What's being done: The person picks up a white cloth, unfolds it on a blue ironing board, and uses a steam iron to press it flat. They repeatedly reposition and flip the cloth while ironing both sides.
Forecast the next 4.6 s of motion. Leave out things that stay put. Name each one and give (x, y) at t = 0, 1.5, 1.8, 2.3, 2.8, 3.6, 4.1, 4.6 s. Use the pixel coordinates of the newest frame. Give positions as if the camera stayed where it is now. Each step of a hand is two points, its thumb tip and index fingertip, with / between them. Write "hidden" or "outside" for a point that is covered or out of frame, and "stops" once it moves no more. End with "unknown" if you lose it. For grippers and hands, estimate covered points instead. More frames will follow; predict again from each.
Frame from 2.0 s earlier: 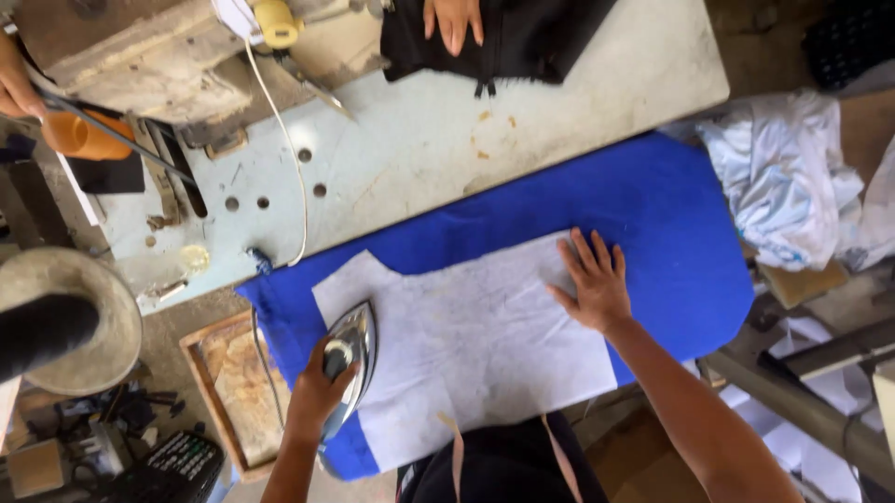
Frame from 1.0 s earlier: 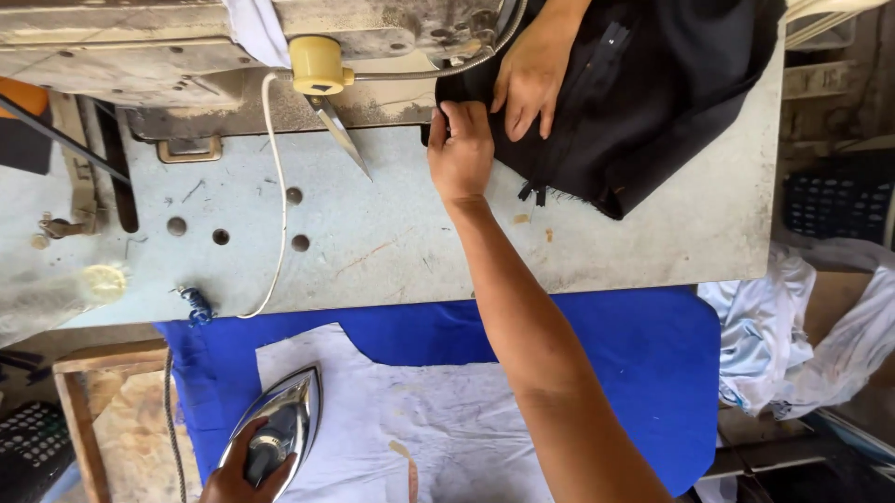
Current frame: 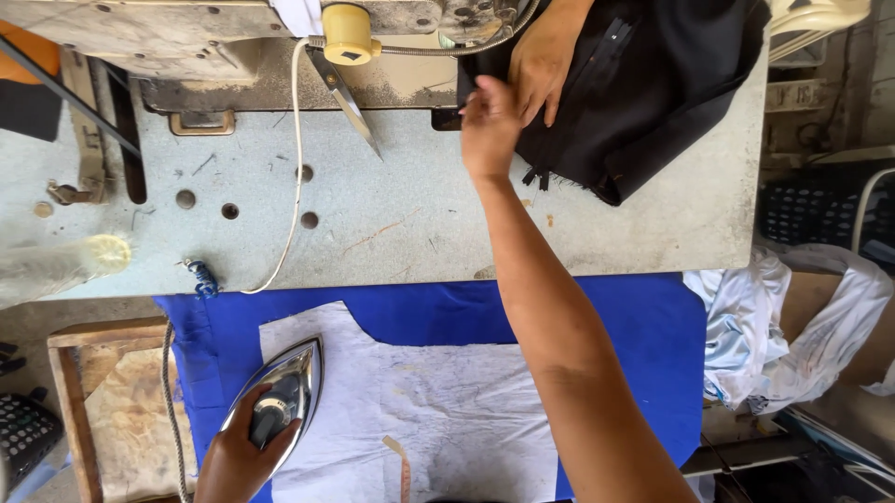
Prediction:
steam iron: (275, 402) (353, 423) (405, 434) (457, 423) (531, 389) (501, 407) (475, 442) (556, 410)
white cut cloth panel: (420, 412) (420, 412) (420, 412) (420, 412) (419, 418) (423, 434) (409, 428) (422, 426)
left hand: (294, 427)/(270, 388) (380, 448)/(377, 395) (429, 470)/(421, 412) (477, 451)/(468, 396) (560, 406)/(549, 358) (523, 428)/(515, 374) (488, 476)/(480, 419) (578, 435)/(572, 387)
right hand: (472, 95)/(477, 77) (496, 441)/(538, 409) (496, 441)/(538, 410) outside/(572, 495) outside/(544, 474) outside outside outside

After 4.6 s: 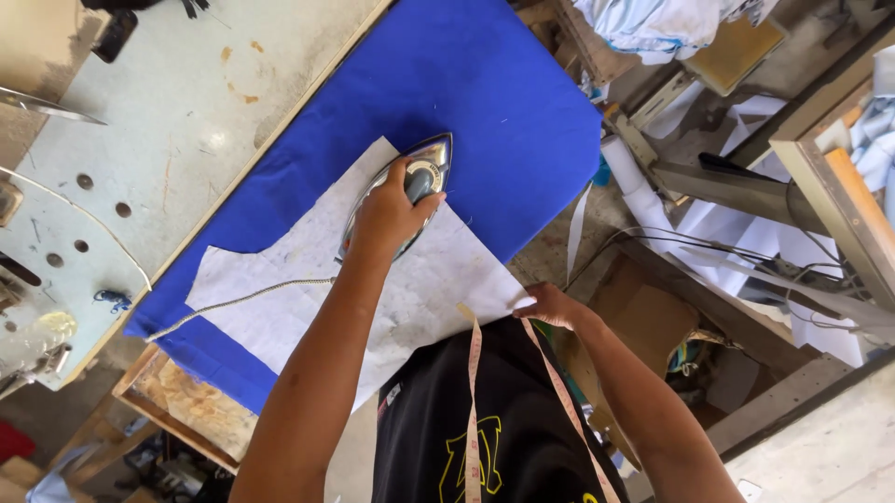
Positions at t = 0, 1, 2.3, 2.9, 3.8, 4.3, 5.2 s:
steam iron: (406, 191) (358, 317) (394, 328) (374, 351) (381, 251) (393, 225) (220, 314)
white cut cloth panel: (385, 286) (376, 297) (389, 305) (373, 297) (333, 299) stops
left hand: (440, 197)/(411, 162) (385, 328)/(364, 290) (428, 345)/(405, 292) (410, 370)/(391, 314) (420, 252)/(385, 209) (434, 211)/(399, 173) (211, 286)/(182, 278)
right hand: (507, 314)/(508, 299) (534, 329)/(541, 313) (557, 337)/(561, 334) (560, 333)/(563, 331) (433, 273)/(438, 244) (436, 265)/(450, 226) (417, 252)/(428, 212)

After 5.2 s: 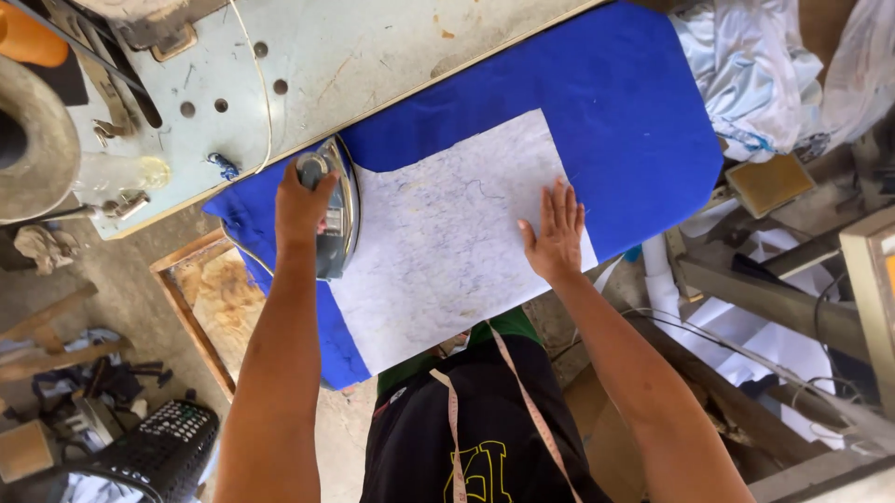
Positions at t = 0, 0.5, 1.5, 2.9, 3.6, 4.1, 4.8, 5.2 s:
steam iron: (327, 207) (359, 278) (366, 296) (454, 236) (478, 157) (487, 186) (515, 223) (506, 257)
left hand: (339, 173)/(306, 160) (366, 268)/(336, 252) (392, 290)/(358, 263) (495, 232)/(463, 209) (515, 147)/(488, 120) (523, 183)/(498, 154) (567, 223)/(545, 188) (560, 265)/(540, 233)
right hand: (518, 219)/(543, 186) (499, 167)/(515, 116) (497, 168)/(513, 119) (540, 149)/(550, 102) (571, 124)/(586, 81) (569, 120)/(585, 80) (579, 116)/(585, 80) (578, 117)/(585, 80)

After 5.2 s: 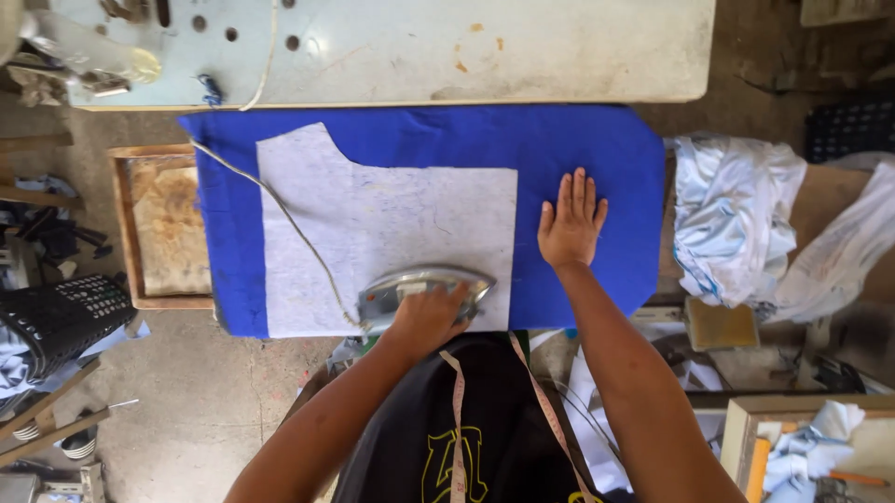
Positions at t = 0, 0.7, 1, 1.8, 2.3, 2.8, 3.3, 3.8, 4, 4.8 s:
steam iron: (424, 296) (300, 226) (272, 174) (359, 236) (460, 210) (364, 303) (257, 238) (211, 233) (151, 267) (163, 265)
left hand: (467, 325)/(463, 289) (307, 199)/(276, 194) (287, 154)/(257, 146) (396, 248)/(383, 214) (504, 229)/(501, 200) (396, 333)/(400, 294) (277, 225)/(252, 211) (243, 212)/(213, 193) (169, 238)/(140, 235) (152, 239)/(79, 225)
right hand: (547, 203)/(567, 174) (435, 224)/(451, 186) (432, 226)/(448, 187) (441, 224)/(459, 189) (536, 265)/(559, 244) (489, 253)/(525, 225) (484, 254)/(520, 224) (488, 286)/(535, 268) (483, 292)/(528, 279) (504, 319)/(535, 314)

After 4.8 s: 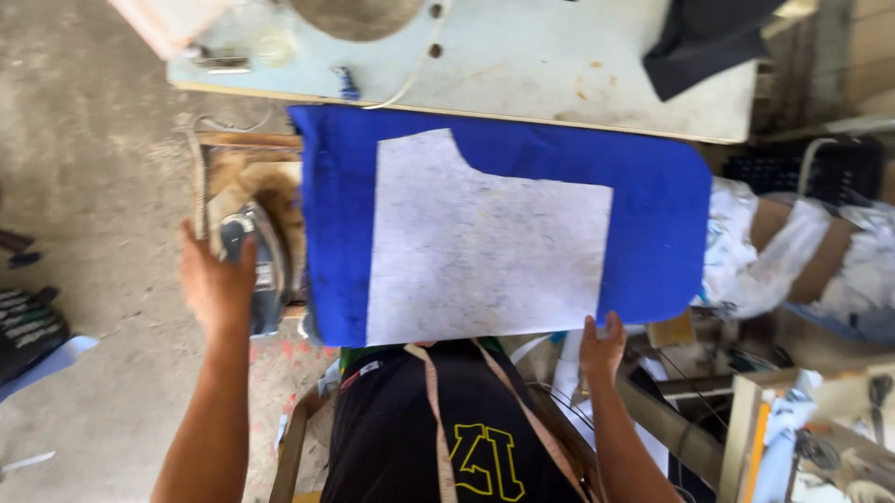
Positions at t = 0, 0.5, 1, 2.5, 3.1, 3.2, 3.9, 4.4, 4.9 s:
white cut cloth panel: (482, 249) (462, 250) (464, 253) (723, 377) (603, 256) (623, 235) (540, 208) (550, 229) (655, 77)
left hand: (250, 241)/(184, 222) (366, 351)/(350, 340) (372, 361)/(365, 368) outside/(863, 375) (557, 206)/(545, 206) (519, 215)/(519, 220) (468, 257)/(461, 253) (498, 269)/(500, 272) (506, 41)/(502, 55)
right hand: (586, 318)/(610, 312) (558, 338)/(569, 321) (574, 337)/(576, 327) outside (606, 139)/(597, 125) (551, 135)/(541, 100) (656, 280)/(670, 275) (669, 274)/(670, 275) outside

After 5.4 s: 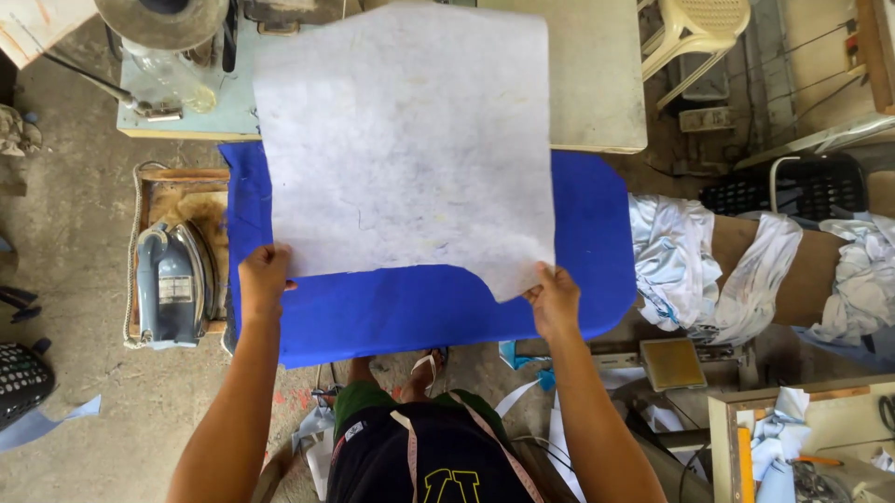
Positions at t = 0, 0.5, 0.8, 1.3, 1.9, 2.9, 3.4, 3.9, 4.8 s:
steam iron: (175, 284) (175, 284) (175, 284) (175, 284) (175, 284) (165, 278) (156, 272) (178, 286) (487, 267)
white cut cloth panel: (413, 147) (393, 212) (394, 232) (392, 259) (392, 270) (380, 242) (380, 242) (380, 242) (399, 235)
left hand: (283, 250)/(286, 253) (288, 321)/(291, 324) (288, 346)/(292, 348) (283, 375)/(286, 391) (280, 387)/(283, 395) (182, 252)/(155, 223) (171, 245)/(133, 229) (193, 308)/(185, 272) (508, 297)/(507, 260)
right hand: (539, 261)/(541, 264) (507, 329)/(517, 328) (499, 353)/(510, 352) (489, 393)/(491, 388) (484, 407)/(486, 401) (465, 377)/(469, 382) (459, 398)/(463, 401) (479, 327)/(499, 311) (484, 342)/(496, 329)

